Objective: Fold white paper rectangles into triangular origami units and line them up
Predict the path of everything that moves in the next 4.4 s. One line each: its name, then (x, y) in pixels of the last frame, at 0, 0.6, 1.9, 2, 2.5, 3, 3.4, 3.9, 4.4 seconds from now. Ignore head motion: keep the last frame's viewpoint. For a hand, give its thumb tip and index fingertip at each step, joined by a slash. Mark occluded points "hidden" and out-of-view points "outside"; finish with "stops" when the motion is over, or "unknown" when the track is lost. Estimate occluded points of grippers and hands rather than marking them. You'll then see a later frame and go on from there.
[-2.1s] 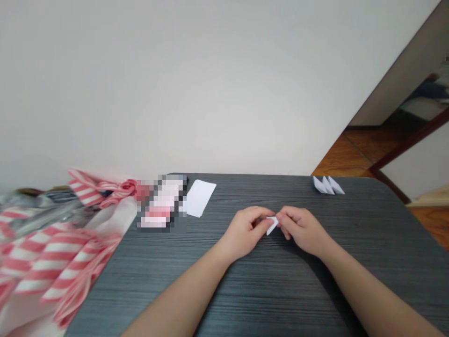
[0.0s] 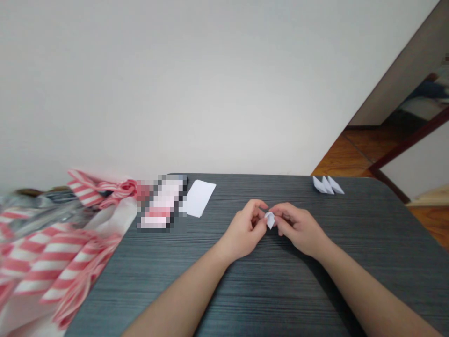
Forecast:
left hand: (269, 220)/(269, 212) (271, 219)/(268, 211) (272, 221)/(269, 230) (271, 221)/(268, 232) (272, 219)/(269, 230) (269, 217)/(268, 230) (270, 218)/(271, 229) (267, 217)/(267, 227) (264, 214)/(266, 223)
right hand: (275, 220)/(270, 217) (273, 223)/(272, 223) (274, 219)/(277, 229) (274, 219)/(277, 229) (275, 219)/(277, 230) (273, 224)/(277, 234) (272, 223)/(276, 232) stops

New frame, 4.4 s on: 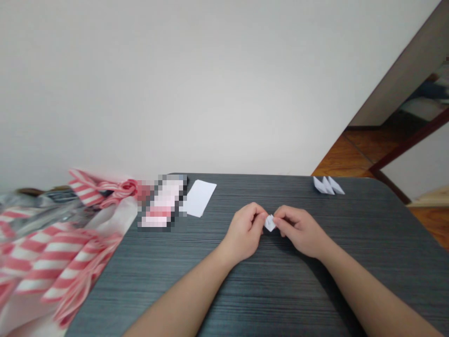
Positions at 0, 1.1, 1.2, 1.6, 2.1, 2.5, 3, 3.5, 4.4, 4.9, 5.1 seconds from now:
white folded paper boat: (270, 223) (270, 224) (269, 219) (270, 211) (270, 213) (272, 216) (276, 216) (275, 217) stops
left hand: (265, 214)/(266, 224) (264, 214)/(267, 222) (261, 210)/(265, 217) (258, 204)/(260, 209) (270, 214)/(271, 215) (266, 213)/(270, 222) (270, 215)/(274, 224) (269, 215)/(275, 221) (271, 217)/(272, 227) (272, 219)/(270, 228) (272, 220)/(270, 231)
right hand: (275, 220)/(277, 230) (274, 221)/(279, 230) (276, 218)/(278, 228) (282, 210)/(279, 218) (280, 214)/(280, 223) (277, 216)/(276, 219) (273, 219)/(275, 224) (274, 221)/(271, 220) (274, 218)/(276, 228) (274, 221)/(275, 228) (273, 223)/(275, 231)

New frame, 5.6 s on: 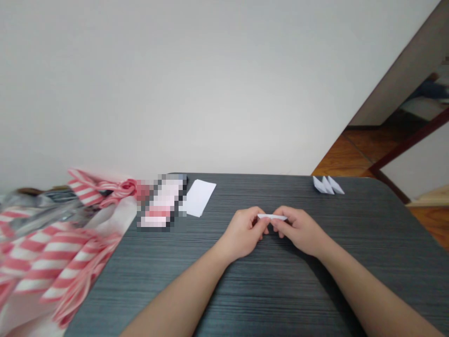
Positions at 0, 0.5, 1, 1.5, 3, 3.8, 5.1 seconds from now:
left hand: (270, 219)/(267, 230) (270, 217)/(267, 228) (267, 213)/(265, 222) (271, 219)/(270, 219) (263, 209)/(261, 218) (273, 222)/(276, 233) (274, 224)/(275, 234)
right hand: (273, 221)/(274, 230) (273, 219)/(275, 228) (275, 216)/(280, 225) (274, 220)/(280, 229) (281, 209)/(286, 223) (272, 219)/(276, 219) (273, 221)/(272, 221)

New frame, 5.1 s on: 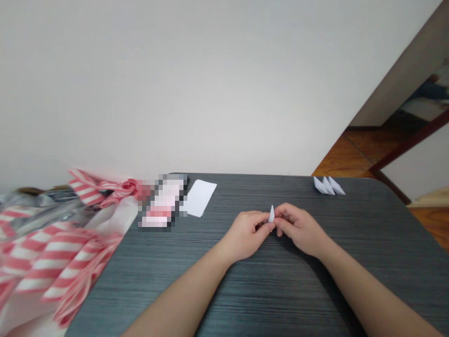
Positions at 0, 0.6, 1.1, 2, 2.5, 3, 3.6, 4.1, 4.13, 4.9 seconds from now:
left hand: (275, 224)/(276, 234) (274, 222)/(276, 234) (272, 221)/(272, 232) (270, 218)/(268, 231) (270, 215)/(272, 227) (268, 217)/(269, 230) (268, 218)/(270, 231) (268, 218)/(274, 210) (268, 218)/(275, 210) (265, 212)/(265, 206)
right hand: (274, 221)/(273, 222) (275, 221)/(272, 222) (275, 220)/(273, 221) (275, 221)/(270, 225) (275, 220)/(269, 222) (276, 220)/(271, 223) (275, 220)/(273, 227) (282, 210)/(278, 213) (283, 209)/(279, 210) (287, 205)/(284, 209)

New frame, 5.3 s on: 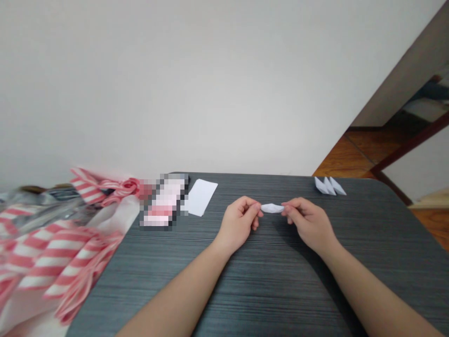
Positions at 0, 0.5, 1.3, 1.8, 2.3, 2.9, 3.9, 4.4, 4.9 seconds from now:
white folded paper boat: (272, 209) (272, 210) (277, 220) (274, 220) (270, 214) (270, 215) (270, 214) (270, 215) (266, 211)
left hand: (261, 204)/(260, 211) (265, 208)/(263, 213) (272, 220)/(274, 225) (269, 218)/(270, 226) (269, 214)/(268, 220) (269, 217)/(267, 224) (269, 216)/(271, 222) (269, 216)/(270, 223) (267, 212)/(268, 217)
right hand: (285, 208)/(282, 212) (283, 210)/(280, 212) (281, 211)/(281, 216) (282, 210)/(280, 208) (278, 218)/(276, 220) (278, 215)/(275, 217) (276, 215)/(273, 218) (276, 215)/(273, 220) (286, 205)/(281, 205)

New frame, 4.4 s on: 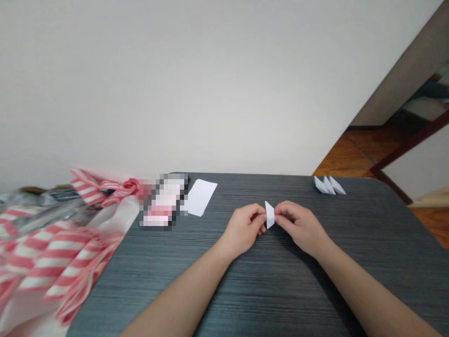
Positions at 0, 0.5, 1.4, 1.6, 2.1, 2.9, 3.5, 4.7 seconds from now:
white folded paper boat: (270, 215) (266, 212) (273, 207) (275, 207) (285, 199) (356, 182) (351, 182) (352, 185)
left hand: (269, 217)/(270, 223) (266, 212)/(268, 218) (265, 204)/(264, 205) (265, 204)/(264, 208) (272, 203)/(266, 201) (274, 210)/(271, 213) (275, 211)/(271, 215) (268, 215)/(268, 220)
right hand: (276, 216)/(273, 221) (286, 206)/(281, 206) (284, 209)/(281, 211) (283, 210)/(279, 210) (293, 206)/(289, 208) (364, 189)/(359, 193) (356, 191)/(352, 193) (309, 206)/(306, 203)

